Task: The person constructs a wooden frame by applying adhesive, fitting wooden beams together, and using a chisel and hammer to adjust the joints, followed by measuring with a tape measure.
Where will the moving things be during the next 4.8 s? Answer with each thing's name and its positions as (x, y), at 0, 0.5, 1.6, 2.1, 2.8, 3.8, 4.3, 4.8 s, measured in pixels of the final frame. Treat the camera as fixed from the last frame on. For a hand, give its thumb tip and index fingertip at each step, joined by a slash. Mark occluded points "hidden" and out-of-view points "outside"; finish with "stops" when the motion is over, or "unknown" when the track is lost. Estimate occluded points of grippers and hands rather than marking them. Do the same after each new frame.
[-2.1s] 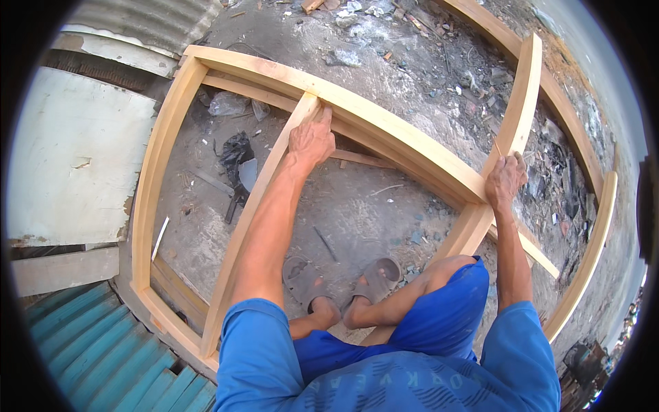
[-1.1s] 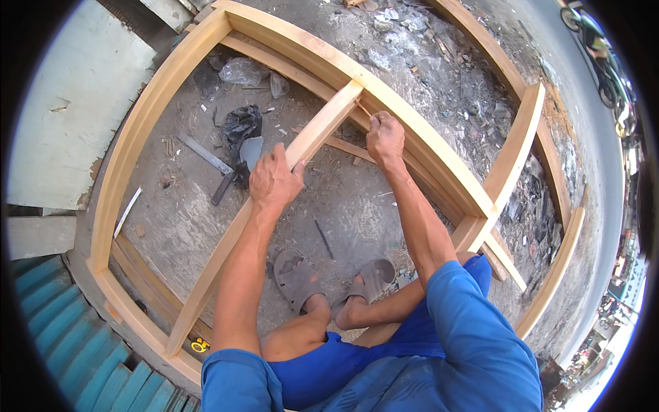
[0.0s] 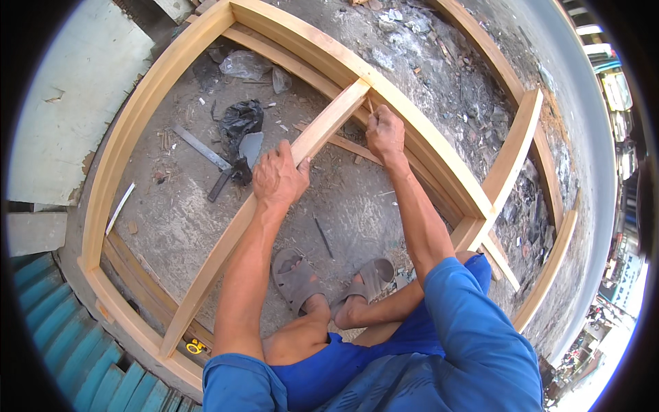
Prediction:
thin orange pencil: (371, 106) (371, 110) hidden hidden (472, 197) (478, 245) (404, 152) (376, 101)
right hand: (372, 116)/(375, 118) (384, 119)/(383, 113) (381, 94)/(385, 92) (382, 93)/(389, 94) (476, 211)/(472, 206) (491, 250)/(487, 242) (414, 154)/(414, 151) (390, 106)/(391, 105)

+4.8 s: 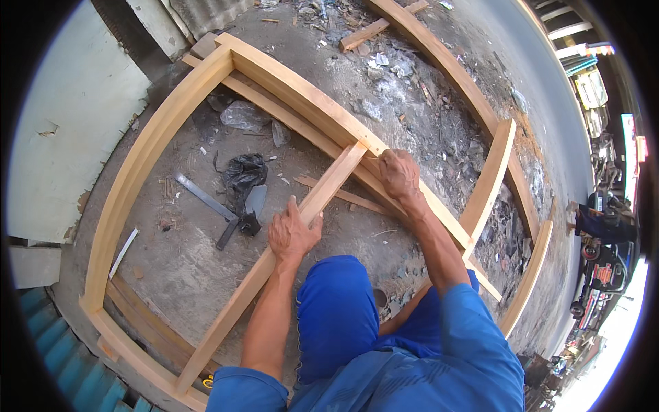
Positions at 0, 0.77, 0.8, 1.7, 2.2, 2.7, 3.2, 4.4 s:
thin orange pencil: (372, 158) (348, 140) (347, 141) (351, 146) (365, 146) (378, 146) (379, 138) (377, 138)
left hand: (316, 216)/(291, 202) (313, 211)/(294, 207) (313, 211)/(295, 208) (317, 211)/(296, 204) (314, 213)/(298, 204) (350, 152)/(342, 162) (347, 149)/(336, 150) (335, 162)/(339, 162)
right hand: (385, 162)/(385, 161) (361, 132)/(360, 134) (359, 134)/(358, 135) (365, 138)/(365, 140) (391, 145)/(388, 146) (384, 145)/(383, 148) stops

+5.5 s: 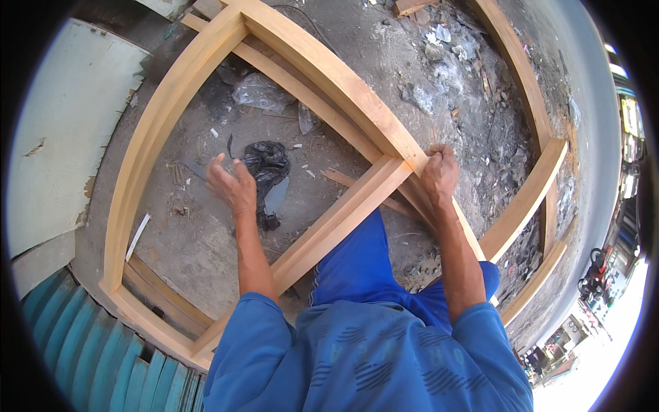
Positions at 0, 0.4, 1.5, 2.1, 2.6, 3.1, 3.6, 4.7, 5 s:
thin orange pencil: (435, 154) (453, 126) (398, 148) (400, 167) (408, 153) (404, 156) (406, 157) (412, 159) (413, 160)
left hand: (239, 160)/(225, 156) (219, 188)/(202, 202) (225, 184)/(203, 201) stops
right hand: (440, 155)/(434, 150) (457, 151)/(456, 139) (408, 154)/(406, 151) (412, 162)/(411, 160) (423, 160)/(419, 156) (417, 161)/(418, 158) (420, 163)/(419, 161) (404, 153)/(404, 152) (426, 161)/(429, 161)

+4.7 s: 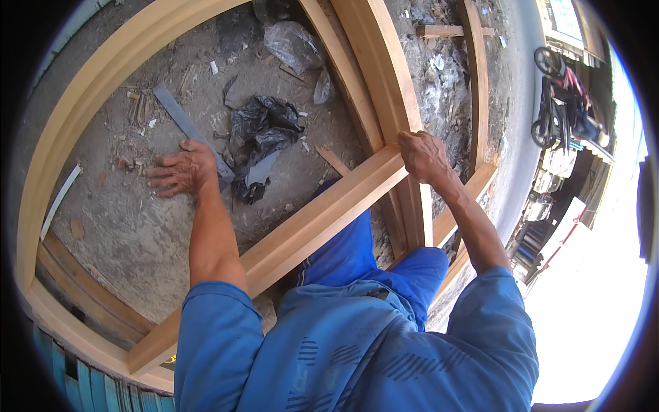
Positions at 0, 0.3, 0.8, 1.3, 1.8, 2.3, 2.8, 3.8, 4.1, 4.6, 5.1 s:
thin orange pencil: (414, 155) (415, 156) (415, 153) (397, 89) outside outside outside outside (455, 29) (451, 198) (436, 213)
left hand: (184, 143)/(152, 162) (182, 142)/(151, 161) (181, 142)/(151, 160) (182, 144)/(152, 160) (188, 148)/(157, 163) (186, 148)/(154, 164) (186, 148)/(156, 164) (189, 145)/(157, 160) (182, 148)/(152, 164) (179, 144)/(151, 153) (381, 149)/(350, 135)
right hand: (408, 149)/(406, 147) (427, 159)/(428, 160) (423, 154)/(425, 157) (412, 95)/(413, 95) outside outside outside outside (472, 45)/(468, 46) (446, 206)/(444, 200) (435, 221)/(432, 214)

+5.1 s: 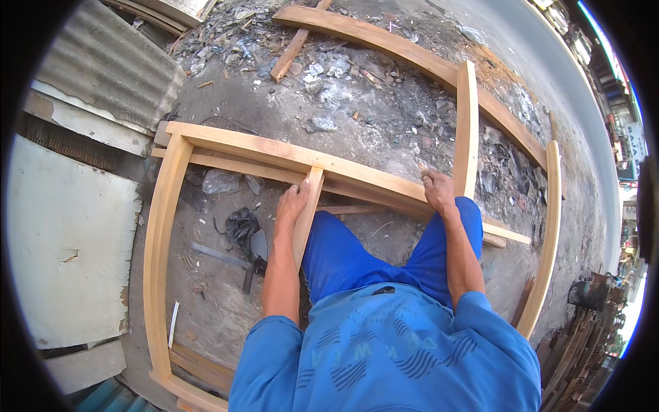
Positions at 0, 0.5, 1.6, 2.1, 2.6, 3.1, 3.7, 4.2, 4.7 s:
thin orange pencil: (424, 170) (423, 179) (394, 180) (409, 175) (405, 175) (393, 191) (334, 164) (347, 165) (344, 171)
left hand: (308, 182)/(297, 189) (321, 201)/(315, 178) (306, 175)/(292, 162) (302, 176)/(285, 165) (324, 204)/(314, 174) (330, 193)/(321, 169) (314, 214)/(298, 212) stops
right hand: (428, 177)/(425, 173) (423, 183)/(419, 178) (406, 192)/(405, 178) (415, 186)/(410, 180) (416, 188)/(410, 182) (405, 197)/(400, 191) (345, 165)/(348, 162) (360, 172)/(361, 173) (356, 178)/(358, 178)

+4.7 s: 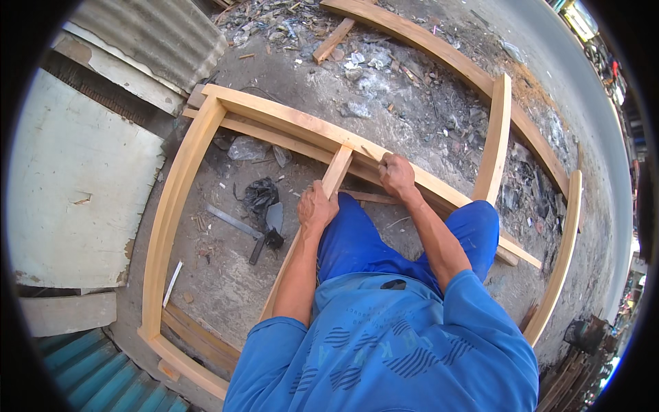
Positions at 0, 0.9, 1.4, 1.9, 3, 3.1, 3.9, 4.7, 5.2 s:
thin orange pencil: (371, 156) (388, 148) (377, 148) (371, 156) (355, 153) (353, 154) (429, 163) stops
left hand: (334, 194)/(320, 186) (334, 193)/(319, 186) (335, 192)/(320, 187) (335, 192)/(320, 188) (334, 193)/(319, 189) (334, 193)/(319, 187) (340, 155)/(337, 130) (339, 154)/(322, 139) (335, 159)/(334, 138)
right hand: (382, 165)/(383, 165) (388, 148)/(391, 147) (387, 157)/(389, 157) (381, 162)/(382, 164) (364, 152)/(366, 148) (363, 156)/(365, 152) (441, 168)/(440, 172) stops

